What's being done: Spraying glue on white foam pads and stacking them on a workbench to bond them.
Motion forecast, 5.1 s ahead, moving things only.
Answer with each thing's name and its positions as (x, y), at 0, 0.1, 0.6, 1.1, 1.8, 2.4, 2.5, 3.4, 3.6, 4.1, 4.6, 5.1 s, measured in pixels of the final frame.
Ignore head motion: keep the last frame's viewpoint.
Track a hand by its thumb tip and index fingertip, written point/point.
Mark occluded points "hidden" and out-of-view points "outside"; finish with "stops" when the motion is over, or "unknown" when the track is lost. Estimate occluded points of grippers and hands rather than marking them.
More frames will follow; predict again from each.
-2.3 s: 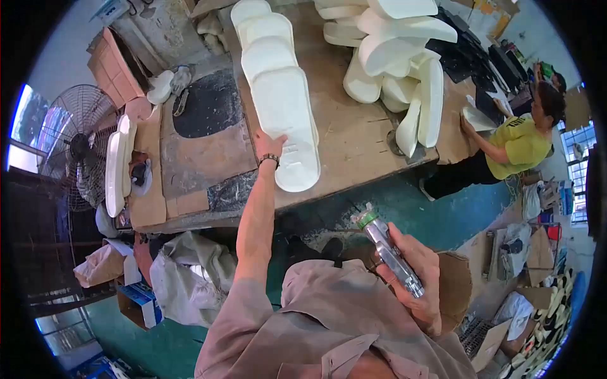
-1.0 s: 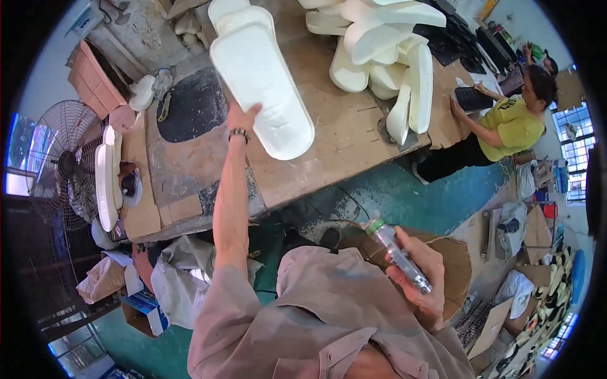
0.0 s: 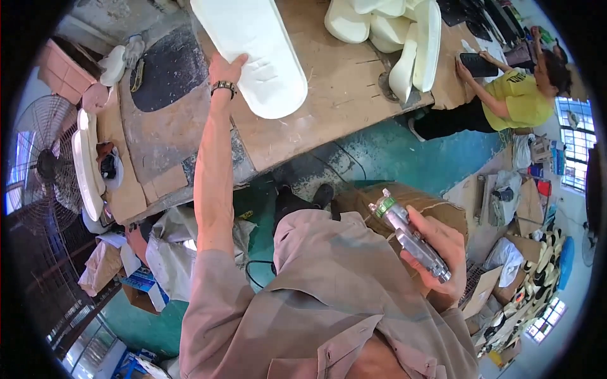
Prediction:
metal spray gun with green collar: (408, 234) (410, 234) (413, 232) (411, 232) (395, 213) (399, 209) (396, 204) (403, 180) (415, 167) (460, 192) (431, 191) (425, 174)
white oblong foam pad: (253, 47) (253, 47) (253, 44) (247, 42) (317, 27) hidden hidden hidden hidden hidden hidden hidden
white oblong foam pad: outside outside outside outside outside (256, 41) (256, 45) (257, 41) (255, 42) (254, 42) (244, 6) (244, 15)
left hand: (245, 56)/(226, 53) (245, 57)/(225, 54) (248, 58)/(231, 53) (243, 57)/(225, 51) (280, 33)/(273, 17) (237, 50)/(208, 43) (247, 71)/(226, 63) (252, 72)/(235, 65) (250, 73)/(234, 66) (253, 72)/(232, 68) (239, 38)/(221, 32) (240, 39)/(221, 36)
right hand: (404, 260)/(410, 209) (407, 257)/(414, 208) (402, 255)/(415, 208) (402, 252)/(415, 207) (385, 229)/(396, 194) (391, 228)/(400, 191) (392, 221)/(395, 184) (384, 199)/(410, 136) (391, 198)/(415, 137) (448, 210)/(464, 161) (433, 215)/(433, 166) (422, 196)/(424, 145)

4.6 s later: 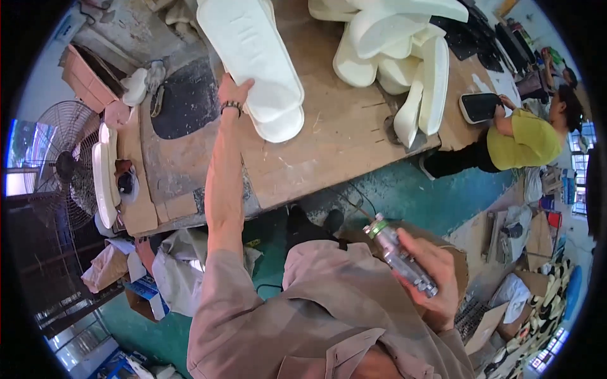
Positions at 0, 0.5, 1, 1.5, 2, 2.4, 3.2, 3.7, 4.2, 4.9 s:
metal spray gun with green collar: (399, 255) (393, 240) (386, 229) (371, 209) (381, 214) (388, 197) (369, 154) (380, 178) (372, 199) (380, 182)
white oblong foam pad: (252, 51) (253, 60) (248, 55) (282, 74) (396, 73) (400, 82) stops
white oblong foam pad: (281, 128) (281, 128) (281, 128) (281, 128) (281, 128) (265, 78) (265, 82) (270, 77) (252, 36) (249, 37)
left hand: (249, 81)/(233, 74) (251, 83)/(234, 77) (257, 85)/(242, 78) (279, 118)/(266, 100) (368, 92)/(367, 76) (282, 94)/(264, 77) (256, 101)/(238, 89) (263, 97)/(249, 87) (250, 56)/(234, 51) (249, 59)/(231, 52)
right hand: (399, 276)/(403, 232) (388, 259)/(395, 213) (384, 244)/(392, 198) (362, 226)/(378, 189) (370, 231)/(391, 194) (377, 215)/(390, 169) (354, 170)/(370, 121) (366, 196)/(380, 144) (377, 218)/(379, 168) (375, 198)/(381, 154)

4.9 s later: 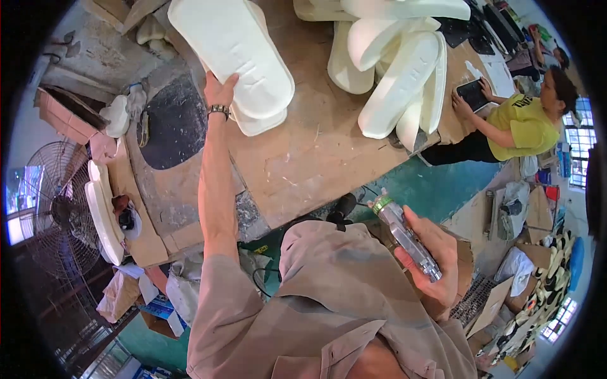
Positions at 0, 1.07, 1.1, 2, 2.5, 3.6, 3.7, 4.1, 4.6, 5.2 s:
metal spray gun with green collar: (405, 236) (393, 207) (393, 208) (370, 184) (365, 184) (384, 189) (384, 193) (397, 193) (382, 207) (379, 193)
white oblong foam pad: (233, 52) (202, 8) outside outside stops
white oblong foam pad: (261, 124) (261, 124) (261, 124) (261, 124) (237, 76) (237, 83) (238, 82) (239, 81) (213, 50) (212, 53)
left hand: (236, 75)/(215, 69) (198, 21)/(204, 10) outside (246, 142)/(237, 137) (237, 94)/(222, 89) (238, 101)/(221, 98) (238, 101)/(222, 98) (235, 103)/(221, 96) (215, 71)/(197, 69) (215, 70)/(198, 69)
right hand: (401, 251)/(406, 208) (384, 221)/(394, 190) (384, 224)/(393, 192) (363, 204)/(368, 166) (356, 200)/(357, 150) (375, 208)/(385, 148) (375, 217)/(381, 153) (377, 218)/(392, 157) (387, 229)/(379, 175) (377, 220)/(371, 166)

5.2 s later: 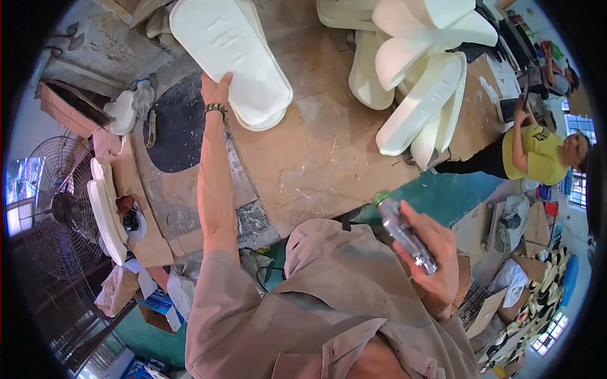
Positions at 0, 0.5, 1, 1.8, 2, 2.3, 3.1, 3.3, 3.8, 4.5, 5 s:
metal spray gun with green collar: (405, 233) (407, 232) (397, 242) (396, 246) (401, 242) (396, 237) (360, 182) (382, 167) (413, 194) (391, 233) (408, 228)
white oblong foam pad: (231, 58) (233, 58) (312, 123) (338, 128) (335, 114) hidden hidden hidden hidden hidden hidden
white oblong foam pad: (263, 122) (263, 122) (263, 122) (263, 122) (263, 122) (263, 122) (242, 67) stops
left hand: (231, 74)/(212, 70) (232, 80)/(215, 69) (295, 148)/(285, 133) (318, 147)/(308, 133) (310, 130)/(301, 116) outside (240, 105)/(226, 96) (241, 116)/(230, 107) (252, 153)/(242, 146) (224, 112)/(213, 109) (234, 81)/(219, 78)
right hand: (400, 256)/(401, 208) (401, 248)/(412, 204) (387, 254)/(399, 218) (387, 259)/(399, 230) (392, 254)/(404, 225) (391, 251)/(400, 223) (355, 197)/(365, 135) (365, 184)/(380, 125) (392, 212)/(411, 154) (404, 266)/(397, 200) (412, 254)/(408, 198)

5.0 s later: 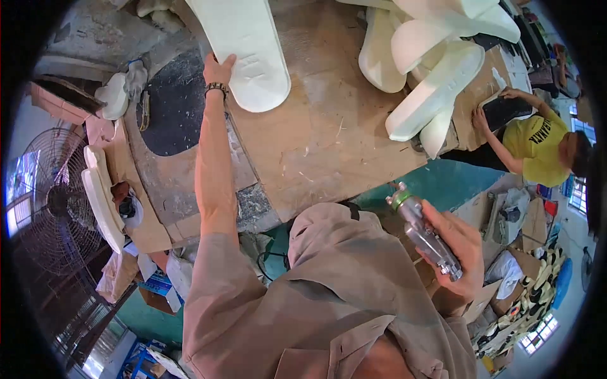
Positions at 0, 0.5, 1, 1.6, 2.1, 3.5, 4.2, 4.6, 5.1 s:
metal spray gun with green collar: (424, 234) (420, 227) (412, 215) (408, 199) (400, 150) (371, 146) (420, 171) (412, 219) (428, 211)
white oblong foam pad: (245, 45) (227, 58) outside hidden hidden hidden hidden hidden hidden
white oblong foam pad: outside outside outside outside outside (238, 25) (243, 28) stops
left hand: (234, 56)/(217, 53) (233, 83)/(210, 77) outside (297, 123)/(298, 118) (257, 125)/(252, 118) (233, 67)/(221, 67) (248, 134)/(240, 130) (237, 133)/(231, 129) (215, 76)/(205, 76)
right hand: (425, 261)/(427, 202) (410, 243)/(421, 203) (403, 233)/(414, 201) (395, 217)/(410, 173) (377, 176)/(399, 108) (353, 180)/(372, 96) (393, 202)/(424, 129) (407, 238)/(417, 177) (426, 261)/(428, 182)

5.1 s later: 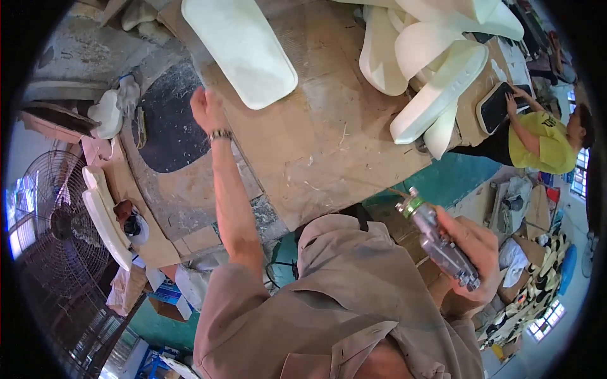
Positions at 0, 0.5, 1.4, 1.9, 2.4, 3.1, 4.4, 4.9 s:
metal spray gun with green collar: (439, 241) (445, 236) (418, 233) (415, 233) (381, 210) (265, 203) (201, 197) hidden
white oblong foam pad: (240, 47) (241, 43) (197, 12) hidden hidden hidden hidden hidden
left hand: (211, 90)/(201, 89) (229, 54)/(218, 51) (169, 61)/(167, 39) (342, 55)/(339, 41) (366, 222)/(372, 208) (313, 213)/(320, 207) (270, 277)/(261, 271) (313, 300)/(304, 295)
right hand: (435, 288)/(440, 211) (438, 257)/(448, 207) (412, 244)/(420, 219) (409, 244)/(418, 220) (377, 223)/(385, 191) (333, 237)/(337, 199) (344, 259)/(341, 241) (381, 275)/(382, 262)

